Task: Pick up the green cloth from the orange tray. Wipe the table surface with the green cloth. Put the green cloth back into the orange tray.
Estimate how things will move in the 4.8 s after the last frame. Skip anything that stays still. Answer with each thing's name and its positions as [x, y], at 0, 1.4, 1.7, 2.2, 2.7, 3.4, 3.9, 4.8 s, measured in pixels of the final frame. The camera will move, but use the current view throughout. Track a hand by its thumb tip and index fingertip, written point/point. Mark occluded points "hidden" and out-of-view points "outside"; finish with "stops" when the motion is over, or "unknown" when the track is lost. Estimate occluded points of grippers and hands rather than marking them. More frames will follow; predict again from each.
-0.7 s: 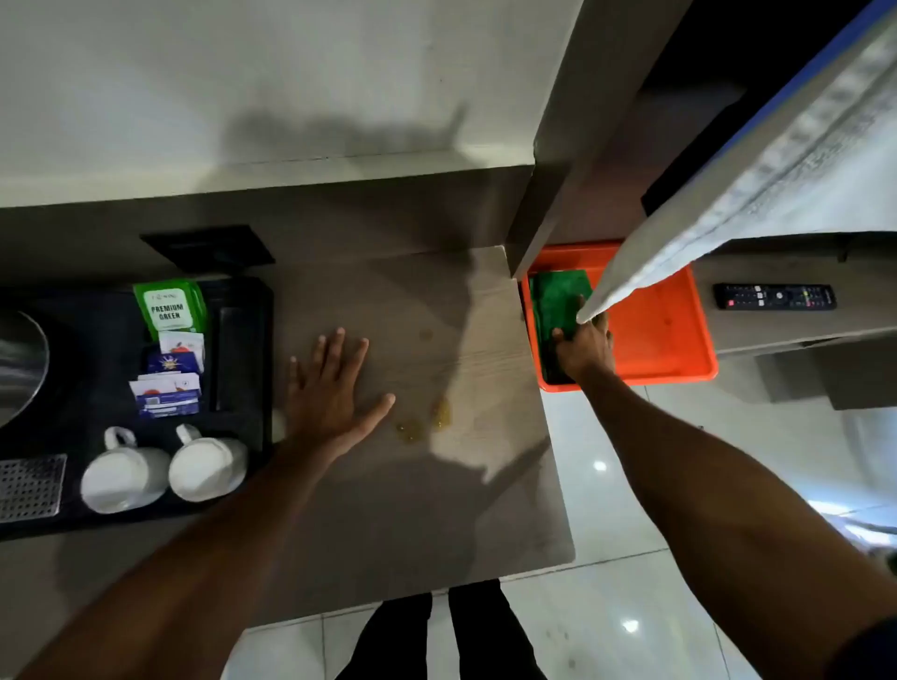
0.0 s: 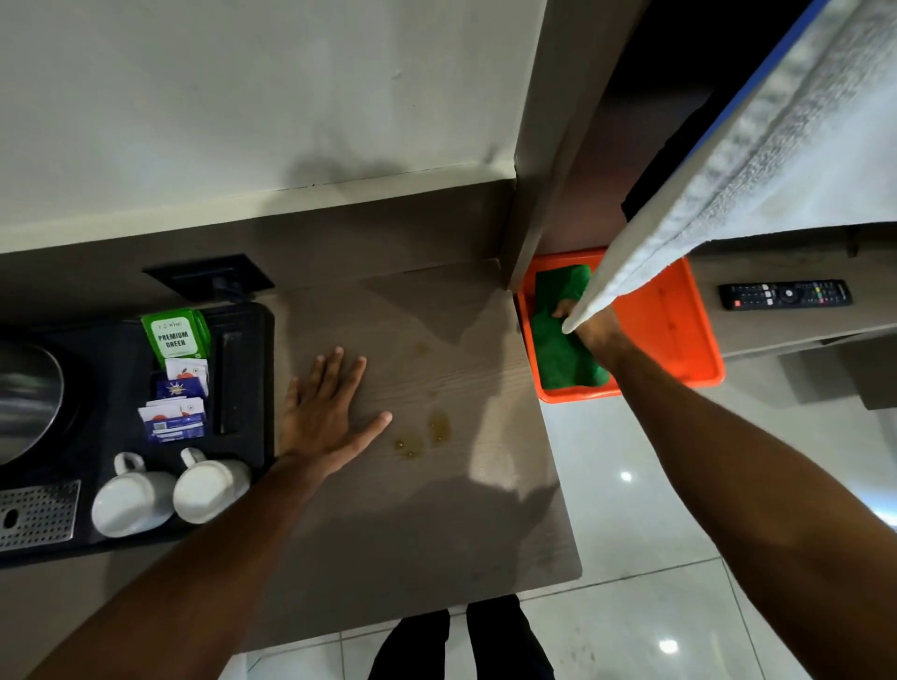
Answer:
green cloth: [563, 329] [429, 324] [439, 346] [428, 346] [407, 401] [436, 526] [434, 551] [564, 338]
left hand: [385, 410]/[355, 354] [362, 472]/[344, 423] [362, 470]/[343, 421] [359, 473]/[340, 425] [353, 507]/[336, 459] [338, 511]/[316, 459] [341, 497]/[310, 442] [465, 380]/[425, 325]
right hand: [565, 317]/[562, 320] [408, 347]/[403, 313] [435, 365]/[418, 333] [413, 374]/[402, 335] [389, 436]/[386, 390] [419, 571]/[400, 517] [428, 536]/[436, 507] [582, 323]/[580, 310]

